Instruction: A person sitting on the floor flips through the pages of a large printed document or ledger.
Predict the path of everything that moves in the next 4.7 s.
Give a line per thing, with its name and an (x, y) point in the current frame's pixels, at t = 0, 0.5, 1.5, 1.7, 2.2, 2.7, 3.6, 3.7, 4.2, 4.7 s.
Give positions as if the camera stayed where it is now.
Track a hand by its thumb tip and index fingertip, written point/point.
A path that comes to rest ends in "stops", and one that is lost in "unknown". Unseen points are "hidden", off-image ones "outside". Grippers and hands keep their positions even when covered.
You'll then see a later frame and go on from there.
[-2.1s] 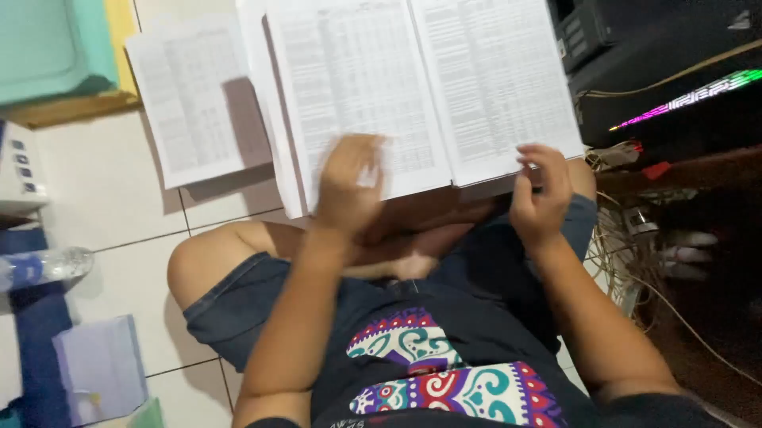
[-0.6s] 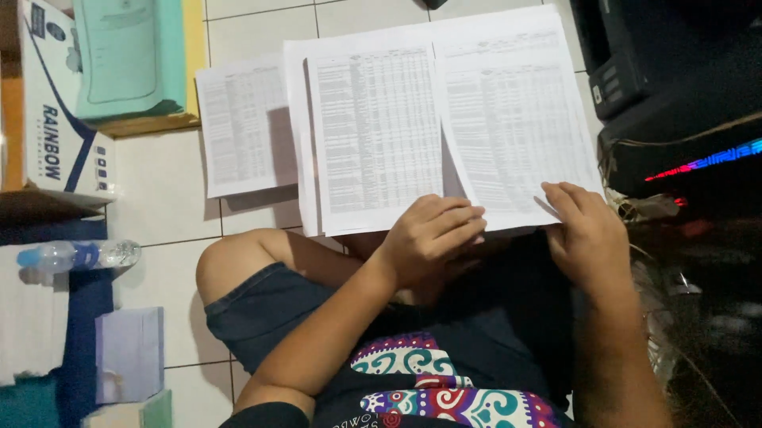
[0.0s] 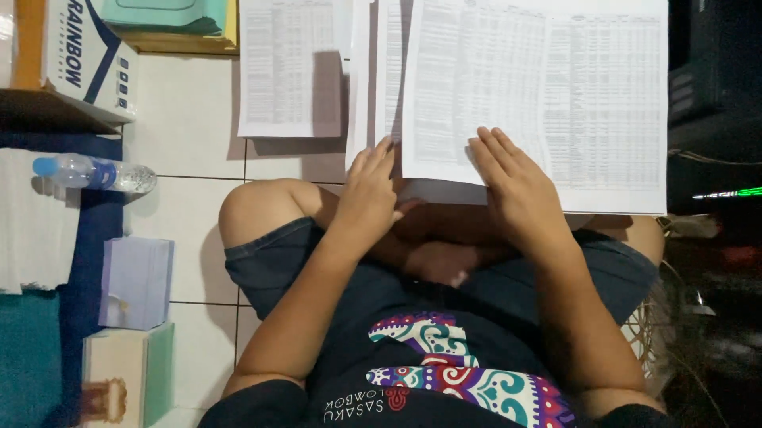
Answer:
bunch of printed paper sheets: (479, 86) (468, 93) (716, 113) (672, 106) (615, 107) (605, 105) (461, 83) (460, 86) (452, 96) (516, 86)
left hand: (409, 212)/(405, 169) (412, 209)/(398, 198) (551, 207)/(557, 168) (551, 209)/(552, 180) (536, 205)/(539, 205) (563, 201)/(559, 211) (420, 208)/(409, 182) (415, 203)/(407, 182) (398, 198)/(397, 193) (497, 176)/(512, 161)
right hand: (491, 173)/(473, 142) (461, 189)/(440, 162) outside (672, 181)/(671, 144) (601, 200)/(583, 174) (578, 210)/(571, 175) (460, 168)/(438, 149) (459, 175)/(436, 155) (448, 182)/(428, 156) (552, 130)/(544, 142)

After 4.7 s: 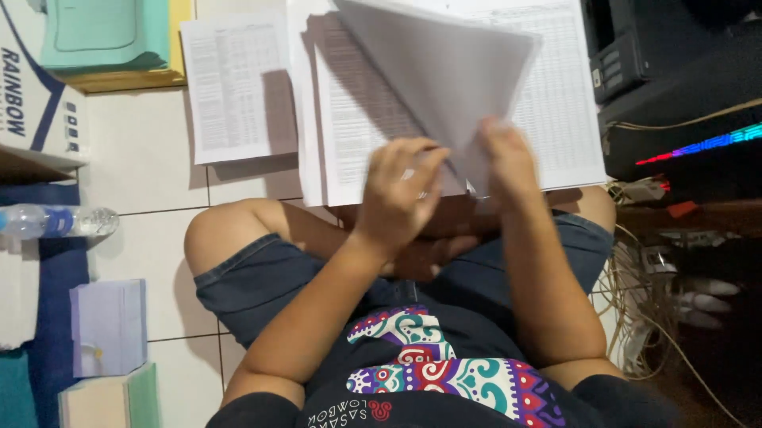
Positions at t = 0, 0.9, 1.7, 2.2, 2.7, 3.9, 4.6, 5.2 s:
bunch of printed paper sheets: (452, 83) (538, 84) (532, 97) (526, 98) (526, 100) (381, 110) (596, 79) (524, 97)
left hand: (437, 169)/(447, 152) (487, 209)/(483, 197) (479, 197)/(481, 195) (491, 191)/(490, 201) (497, 179)/(496, 193) (354, 196)/(354, 198) (509, 206)/(501, 184) (493, 187)/(491, 195)
right hand: (488, 120)/(486, 132) (555, 166)/(533, 144) (545, 192)/(523, 161) (545, 202)/(521, 160) (539, 201)/(521, 158) (371, 199)/(374, 167) (631, 158)/(665, 119) (539, 188)/(519, 163)

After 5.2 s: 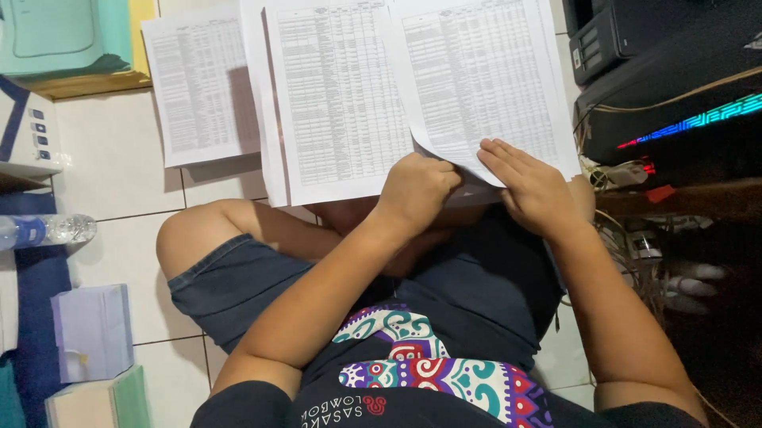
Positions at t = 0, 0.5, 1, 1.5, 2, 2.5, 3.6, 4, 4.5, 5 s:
bunch of printed paper sheets: (479, 86) (482, 86) (483, 93) (469, 78) (334, 95) (329, 103) (486, 93) (491, 83) stops
left hand: (452, 180)/(451, 188) (509, 294)/(510, 287) (529, 411)/(524, 399) (335, 206)/(322, 190) (323, 212)/(312, 202) (311, 195)/(309, 196) (442, 186)/(443, 196) (452, 195)/(448, 184) (462, 191)/(461, 164) (446, 187)/(452, 177)
right hand: (500, 180)/(478, 155) (517, 186)/(481, 147) (515, 192)/(479, 151) (513, 159)/(520, 173) (354, 169)/(333, 152) (345, 194)/(333, 163) (511, 173)/(488, 156) (521, 176)/(491, 150) (515, 166)/(492, 150) (516, 165)/(494, 150)

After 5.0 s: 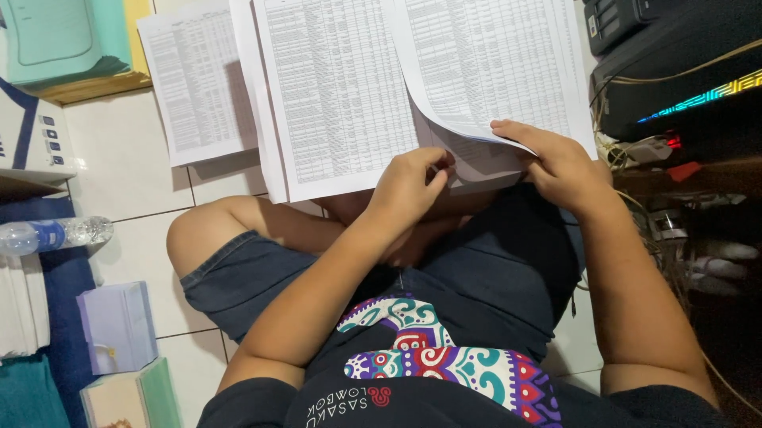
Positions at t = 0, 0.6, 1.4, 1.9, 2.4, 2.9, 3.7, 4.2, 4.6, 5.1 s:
left hand: (445, 173)/(451, 161) (430, 174)/(441, 173) (438, 186)/(441, 169) (445, 164)/(449, 167) (450, 166)/(451, 166) (451, 167)/(453, 165) (451, 182)/(449, 168) (461, 168)/(462, 158) (488, 173)/(478, 147) (465, 167)/(472, 150)
right hand: (519, 146)/(495, 131) (515, 147)/(494, 131) (516, 147)/(494, 130) (520, 154)/(493, 131) (511, 175)/(492, 136) (508, 174)/(493, 137) (503, 174)/(492, 138) (536, 136)/(527, 147) (538, 129)/(529, 142) (532, 135)/(521, 144)

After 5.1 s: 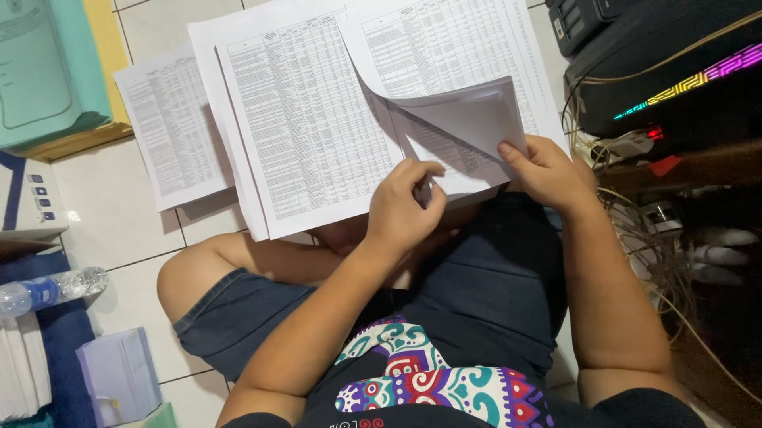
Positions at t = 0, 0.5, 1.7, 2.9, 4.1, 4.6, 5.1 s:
bunch of printed paper sheets: (443, 81) (451, 78) (285, 118) (445, 60) (429, 57) (452, 79) (440, 60)
left hand: (438, 188)/(443, 170) (440, 182)/(441, 176) (278, 217)/(279, 210) (400, 184)/(400, 173) (398, 195)/(395, 189) (429, 188)/(431, 197) (352, 186)/(355, 173)
right hand: (504, 147)/(495, 156) (479, 174)/(469, 153) (330, 211)/(310, 182) (506, 168)/(486, 140) (448, 90)/(460, 89) (499, 174)/(463, 144) (513, 140)/(510, 144)

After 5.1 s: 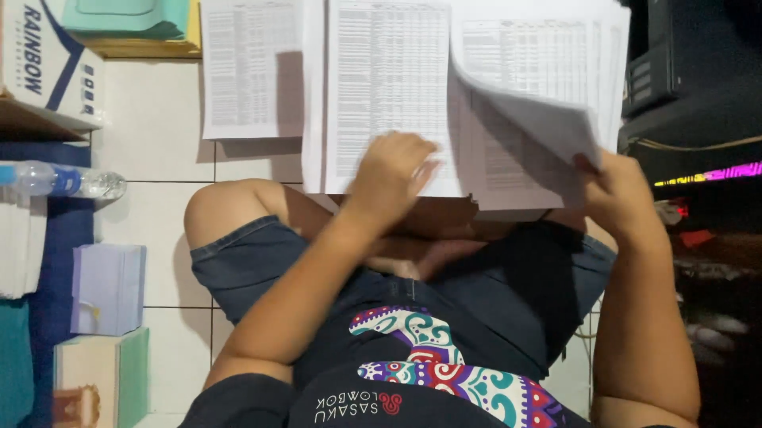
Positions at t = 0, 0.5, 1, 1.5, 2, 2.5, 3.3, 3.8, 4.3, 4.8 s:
bunch of printed paper sheets: (536, 77) (389, 77) (392, 91) (668, 86) (537, 101) (542, 93) (542, 96) (541, 100) stops
left hand: (436, 162)/(439, 152) (361, 195)/(355, 186) (363, 174)/(360, 173) (512, 202)/(500, 192) (483, 199)/(485, 208) (488, 194)/(475, 161) (501, 205)/(489, 174) (510, 208)/(493, 164) (513, 211)/(497, 165) (505, 185)/(505, 184)
right hand: (579, 168)/(574, 171) (408, 147)/(387, 127) (404, 179)/(390, 148) (656, 131)/(656, 159) (563, 189)/(533, 162) (573, 190)/(538, 161) (569, 189)/(540, 163) (562, 182)/(540, 163) (572, 193)/(541, 163) (578, 197)/(540, 161)

